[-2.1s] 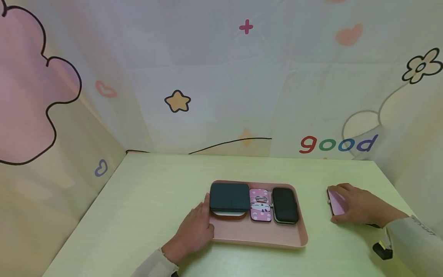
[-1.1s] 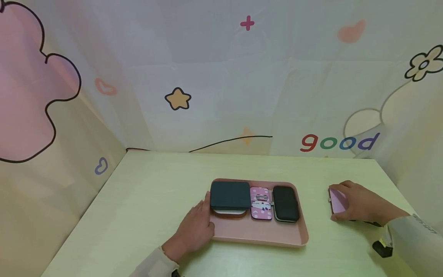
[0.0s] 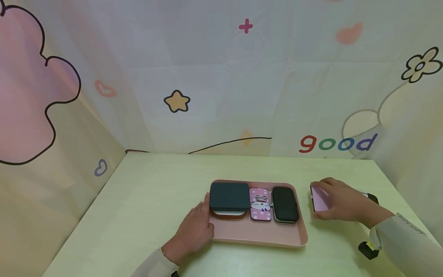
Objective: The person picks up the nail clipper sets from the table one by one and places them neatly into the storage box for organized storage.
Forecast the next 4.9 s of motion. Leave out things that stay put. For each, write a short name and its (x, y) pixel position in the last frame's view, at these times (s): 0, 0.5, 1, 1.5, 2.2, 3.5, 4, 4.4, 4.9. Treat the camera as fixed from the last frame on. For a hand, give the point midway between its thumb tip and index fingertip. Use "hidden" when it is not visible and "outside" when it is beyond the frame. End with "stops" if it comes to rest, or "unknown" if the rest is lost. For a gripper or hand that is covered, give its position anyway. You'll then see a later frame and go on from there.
plain pink nail clipper case: (320, 199) (312, 196) (301, 196) (288, 193) (267, 196) (259, 202) stops
right hand: (306, 196) (298, 194) (288, 193) (276, 190) (256, 194) (248, 199) (249, 199) (251, 202) (252, 201)

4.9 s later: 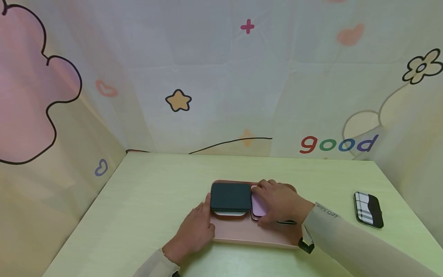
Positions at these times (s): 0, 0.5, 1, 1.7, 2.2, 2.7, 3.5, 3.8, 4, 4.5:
right hand: (253, 202) (254, 203) (255, 204) (278, 194) (297, 193) (319, 196) (344, 197) (351, 198) (352, 197) (347, 198)

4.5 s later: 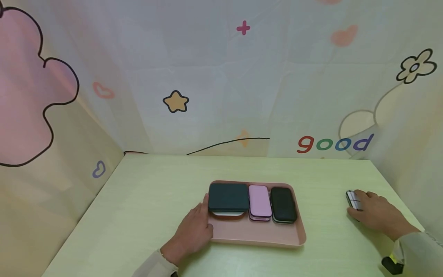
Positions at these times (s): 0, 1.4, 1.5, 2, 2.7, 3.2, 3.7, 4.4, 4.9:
black and white plaid nail clipper case: (359, 204) (348, 204) (348, 204) (349, 205) (337, 206) (321, 197) (307, 193) (292, 190) (285, 191)
right hand: (344, 197) (337, 199) (339, 199) (340, 201) (328, 203) (313, 195) (300, 190) (288, 187) (280, 188)

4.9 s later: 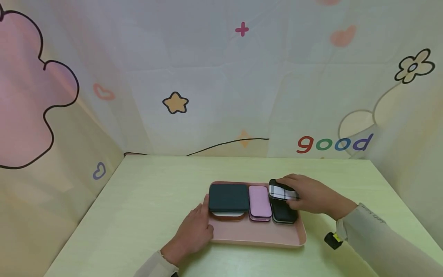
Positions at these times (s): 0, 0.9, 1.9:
black and white plaid nail clipper case: (284, 191) (269, 198) (269, 198)
right hand: (280, 189) (265, 194) (266, 196)

